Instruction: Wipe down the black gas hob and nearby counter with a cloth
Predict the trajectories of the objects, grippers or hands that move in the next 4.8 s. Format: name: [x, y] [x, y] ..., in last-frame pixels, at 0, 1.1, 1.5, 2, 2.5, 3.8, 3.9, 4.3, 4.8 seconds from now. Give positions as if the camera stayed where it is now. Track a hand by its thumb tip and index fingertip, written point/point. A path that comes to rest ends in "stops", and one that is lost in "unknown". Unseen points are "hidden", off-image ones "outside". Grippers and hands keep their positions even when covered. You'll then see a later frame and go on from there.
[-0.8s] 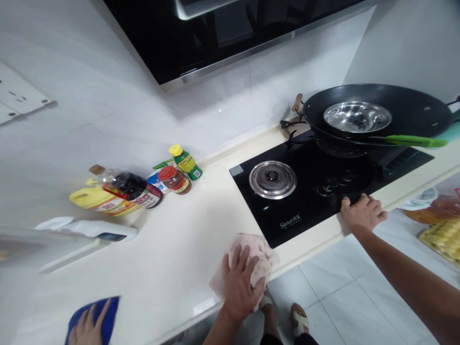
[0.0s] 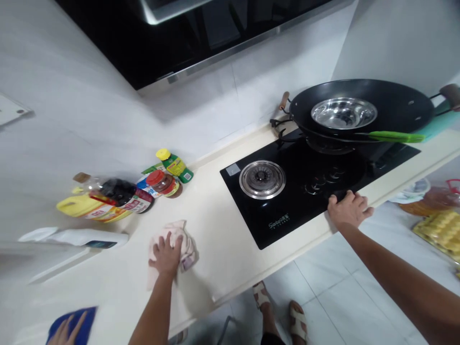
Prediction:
pale pink cloth: [175, 251] [269, 266] [304, 236] [244, 280] [225, 256] [211, 179] [220, 185] [245, 242] [258, 211]
left hand: [179, 236]/[170, 232] [288, 275]/[290, 256] [320, 250]/[329, 236] [257, 292]/[261, 271] [211, 253]/[204, 244] [217, 181]/[212, 179] [224, 187]/[221, 184] [249, 258]/[249, 255] [266, 226]/[267, 215]

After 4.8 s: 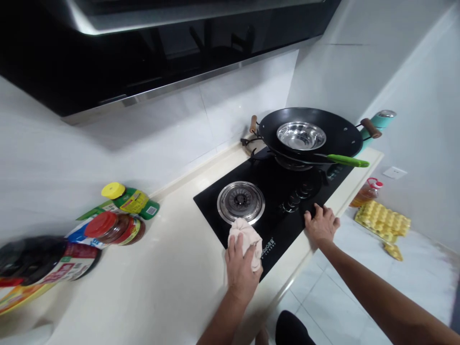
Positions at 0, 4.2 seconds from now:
pale pink cloth: [244, 242] [315, 185]
right hand: [308, 210]/[314, 204] [311, 180]/[319, 176]

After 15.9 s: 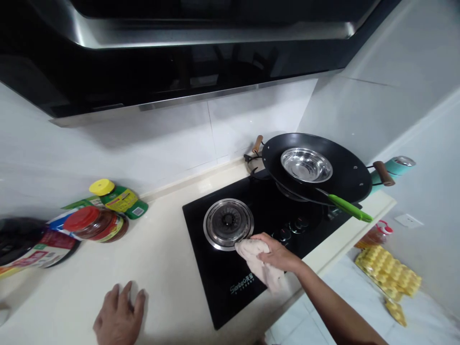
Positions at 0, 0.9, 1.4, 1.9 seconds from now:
pale pink cloth: [260, 261] [259, 257] [258, 243] [241, 194]
right hand: [259, 257]/[249, 241] [265, 236]/[256, 222] [249, 247]/[249, 230] [231, 191]/[234, 183]

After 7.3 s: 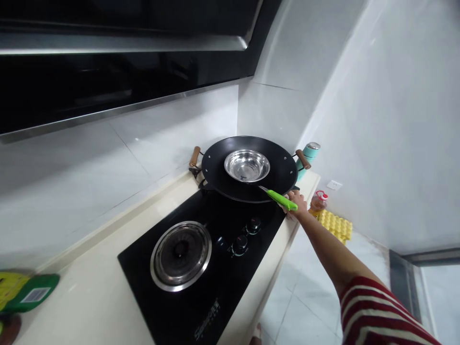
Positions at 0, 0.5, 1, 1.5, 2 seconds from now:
pale pink cloth: [293, 202] [280, 231] [214, 344] [223, 308] [230, 271]
right hand: [283, 202]/[284, 192] [275, 234]/[280, 222] outside/[210, 339] [222, 319]/[222, 285] [229, 280]/[234, 259]

